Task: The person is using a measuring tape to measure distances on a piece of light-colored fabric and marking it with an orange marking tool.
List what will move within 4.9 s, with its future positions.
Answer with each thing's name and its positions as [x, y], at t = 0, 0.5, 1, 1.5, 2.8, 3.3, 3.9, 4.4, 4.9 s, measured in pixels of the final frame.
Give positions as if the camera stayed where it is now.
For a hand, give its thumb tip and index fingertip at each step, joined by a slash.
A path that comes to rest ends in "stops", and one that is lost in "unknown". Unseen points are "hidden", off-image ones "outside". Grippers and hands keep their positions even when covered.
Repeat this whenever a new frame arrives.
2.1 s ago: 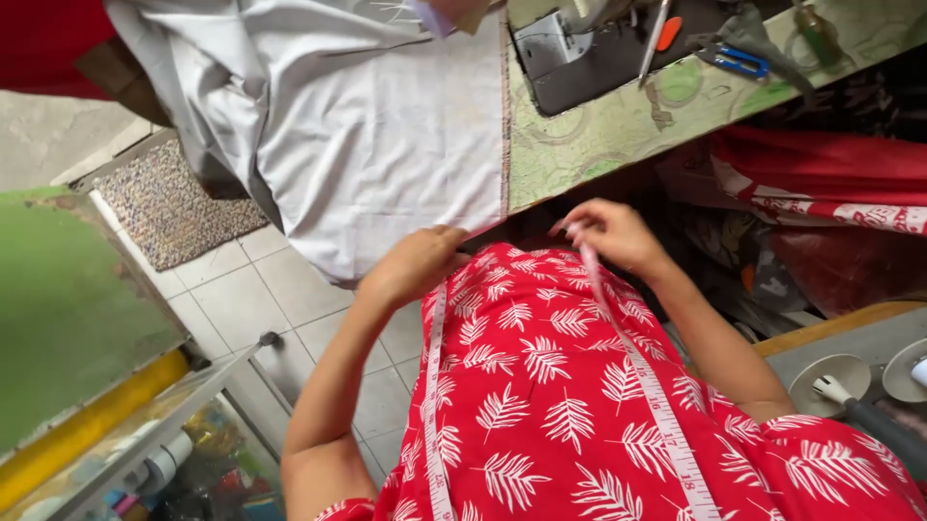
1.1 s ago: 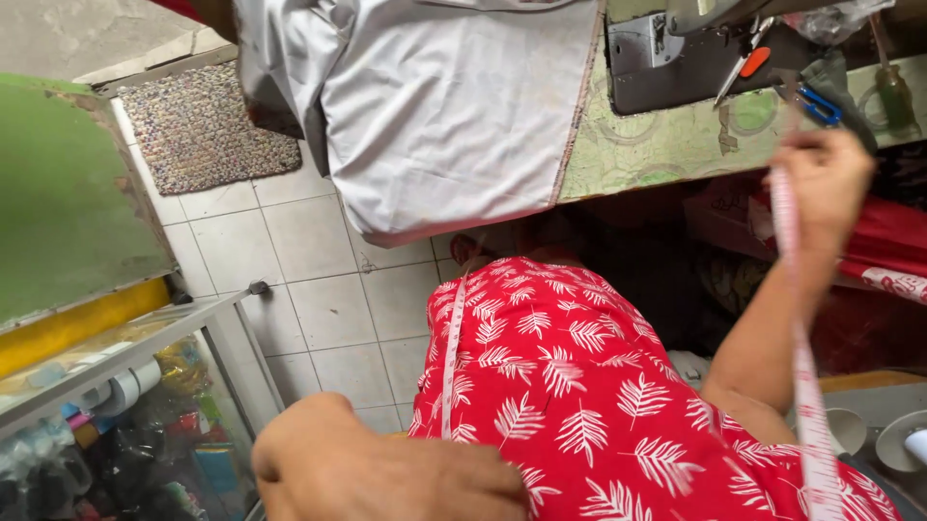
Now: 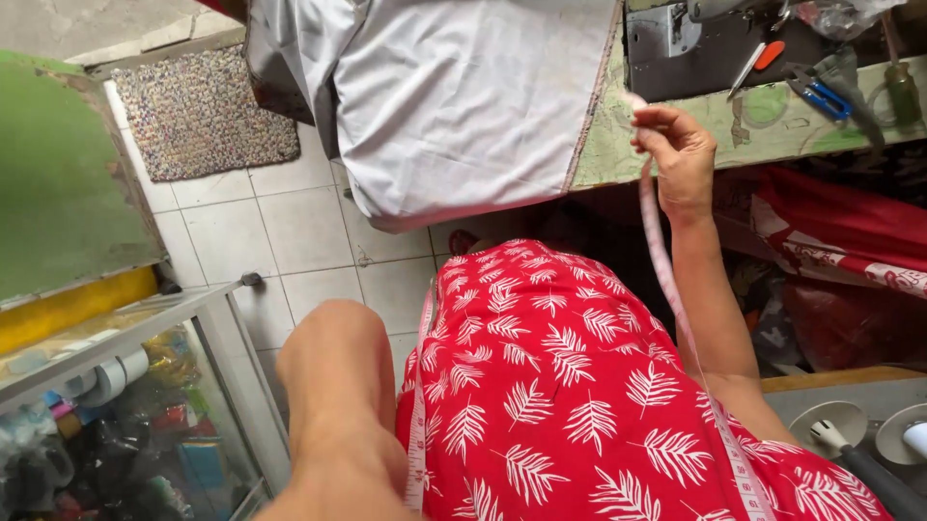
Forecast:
pink measuring tape: [652, 224] [653, 223] [670, 193] [666, 184] [671, 200] [668, 227] [666, 232] [685, 169] [674, 168]
orange tailor's chalk: [769, 55] [769, 55] [769, 55] [769, 55] [769, 55] [769, 55] [769, 55] [767, 50] [791, 55]
left hand: [532, 362]/[556, 329] [530, 174]/[541, 125] [553, 102]/[556, 85] [571, 83]/[562, 52] [592, 74]/[570, 32] [553, 103]/[559, 94] [575, 118]/[564, 87] [582, 114]/[565, 90] [578, 116]/[560, 94]
right hand: [636, 131]/[638, 114] [621, 119]/[616, 115] [612, 83]/[614, 82] [629, 51]/[654, 22] [623, 46]/[634, 57] [614, 94]/[609, 92] [614, 97]/[610, 94] [778, 61]/[776, 33] [790, 55]/[817, 44]

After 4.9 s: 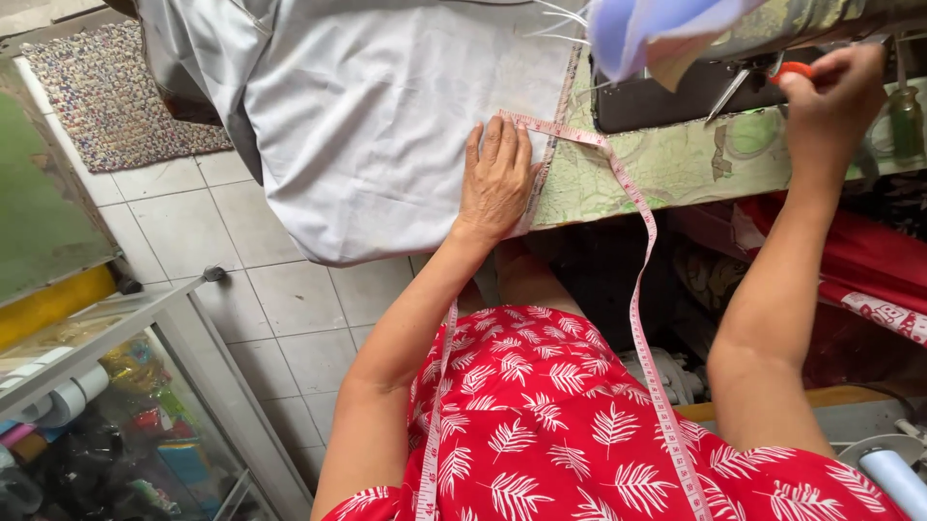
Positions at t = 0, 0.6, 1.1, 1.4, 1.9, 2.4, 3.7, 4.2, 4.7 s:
pink measuring tape: [649, 224] [616, 207] [607, 206] [607, 229] [607, 249] [584, 242] [559, 242] stops
light grey fabric: [369, 116] [369, 116] [369, 116] [369, 116] [369, 116] [363, 103] stops
orange tailor's chalk: [792, 72] [514, 106] [515, 104] [608, 88] [617, 143] hidden [605, 129] stops
left hand: [541, 157]/[521, 129] [541, 169]/[524, 123] [525, 171]/[527, 128] [541, 178]/[518, 127] [513, 153]/[515, 120] [459, 79]/[451, 8] [519, 153]/[512, 109] [522, 157]/[513, 109] [524, 162]/[513, 108]
right hand: [791, 79]/[824, 73] [505, 101]/[508, 98] [505, 95]/[507, 95] [601, 88]/[598, 74] [600, 140]/[600, 139] [552, 124]/[542, 101] [578, 126]/[582, 127] stops

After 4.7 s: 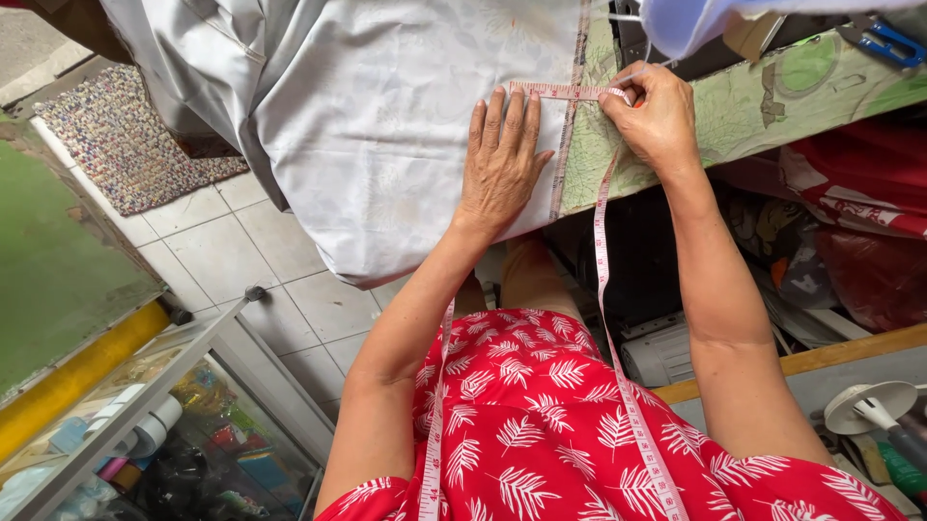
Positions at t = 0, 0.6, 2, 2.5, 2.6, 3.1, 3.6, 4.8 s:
pink measuring tape: [600, 224] [595, 226] [594, 234] [578, 255] [599, 249] [614, 213] [610, 226] [614, 219]
light grey fabric: [369, 116] [369, 116] [369, 116] [373, 129] [369, 131] [364, 136] [349, 123] [349, 123]
orange tailor's chalk: [632, 94] [605, 82] hidden hidden hidden hidden hidden hidden
left hand: [553, 149]/[535, 97] [559, 155]/[533, 96] [558, 158]/[535, 100] [470, 126]/[447, 62] [471, 113]/[447, 45] [471, 89]/[460, 32] [553, 207]/[560, 156] [563, 146]/[539, 90]
right hand: [608, 96]/[610, 99] [592, 90]/[593, 62] [603, 106]/[618, 85] [569, 139]/[552, 127] [582, 122]/[555, 113] [611, 56]/[563, 52] [612, 86]/[598, 95] [615, 87]/[602, 90]

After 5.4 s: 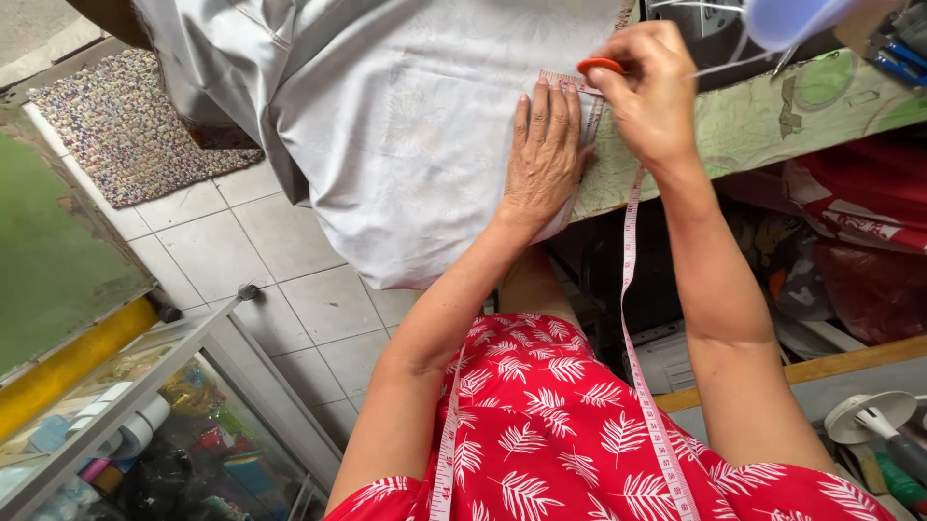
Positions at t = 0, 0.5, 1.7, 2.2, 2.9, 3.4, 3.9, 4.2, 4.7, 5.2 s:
pink measuring tape: [632, 224] [623, 232] [621, 232] [609, 242] [639, 308] [603, 322] [611, 301] [629, 266] stops
light grey fabric: [391, 116] [391, 116] [391, 116] [391, 116] [396, 116] [402, 119] [402, 115] [406, 149] stops
orange tailor's chalk: [600, 67] [557, 60] hidden hidden hidden hidden hidden hidden hidden hidden
left hand: [593, 141]/[572, 90] [577, 134]/[583, 88] [595, 147]/[580, 97] [599, 152]/[582, 98] [477, 161]/[457, 94] [456, 148]/[423, 77] [467, 106]/[439, 43] [564, 224]/[566, 173] [568, 210]/[567, 180] [571, 184]/[564, 143]
right hand: [594, 69]/[599, 58] [559, 60]/[556, 54] [647, 120]/[653, 112] [630, 119]/[630, 124] [627, 195]/[625, 196] [595, 184]/[592, 185] [598, 158]/[598, 153] [626, 144]/[625, 148] [623, 148]/[622, 159] [623, 150]/[621, 159]

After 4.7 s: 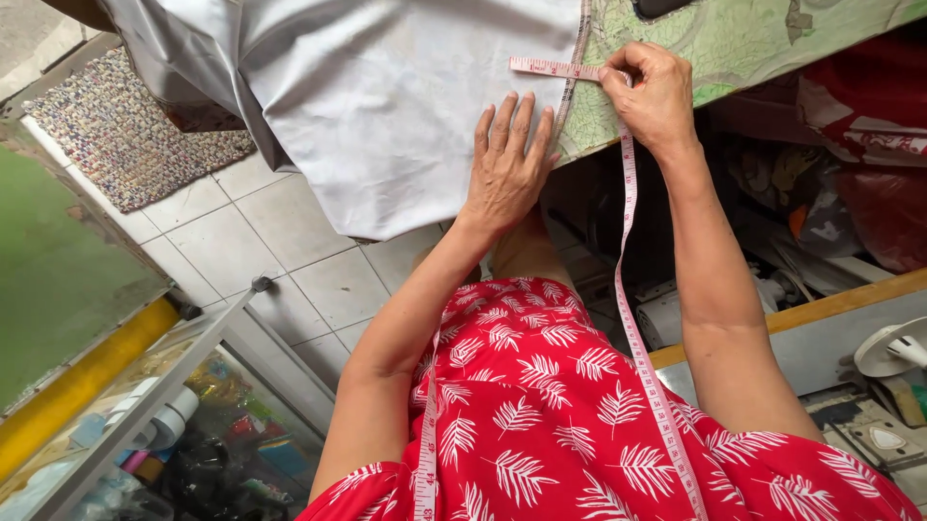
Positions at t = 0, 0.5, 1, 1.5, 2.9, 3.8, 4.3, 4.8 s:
pink measuring tape: [630, 195] [629, 199] [629, 193] [624, 182] [616, 175] [595, 177] [675, 154] [593, 177]
light grey fabric: [369, 87] [369, 87] [369, 87] [369, 87] [369, 87] [369, 66] [355, 21] [346, 26]
orange tailor's chalk: hidden hidden hidden [677, 53] [591, 8] [661, 25] [695, 34] outside
left hand: [556, 146]/[550, 110] [557, 118]/[543, 70] stops
right hand: [609, 70]/[609, 83] [610, 74]/[609, 83] [612, 73]/[611, 81] [650, 42]/[659, 37] [582, 6]/outside [582, 23]/[581, 17] outside outside

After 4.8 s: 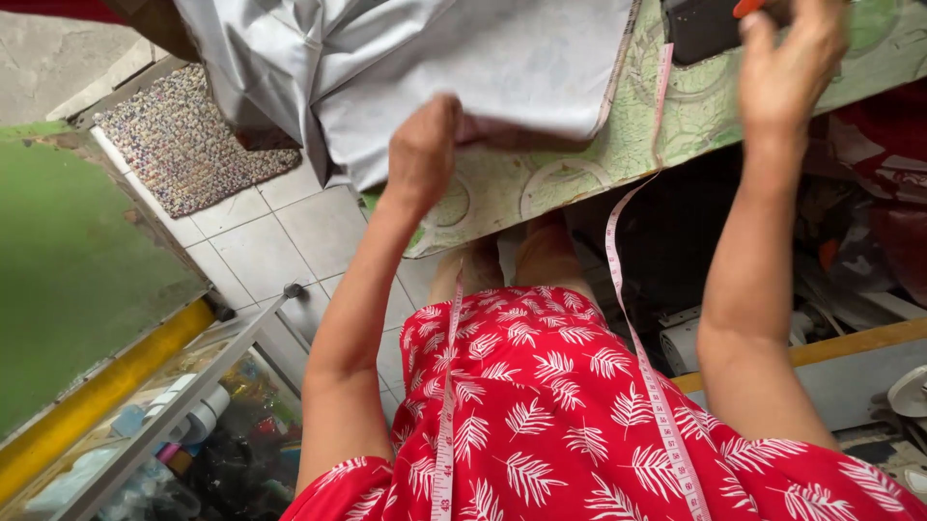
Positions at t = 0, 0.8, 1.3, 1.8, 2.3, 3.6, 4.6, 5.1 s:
pink measuring tape: [623, 207] [604, 255] [615, 264] [615, 264] [616, 241] [605, 235] [613, 227] [601, 226]
light grey fabric: [413, 72] [421, 120] [443, 116] [433, 111] [429, 120] stops
left hand: [439, 114]/[450, 118] [454, 153]/[446, 128] [477, 101]/[458, 45] [470, 29]/outside [482, 73]/[449, 14] [564, 187]/[560, 153] [574, 193]/[567, 147] [576, 186]/[566, 147]
right hand: [726, 41]/[721, 28] [598, 202]/[606, 180] [550, 66]/[578, 17] unknown

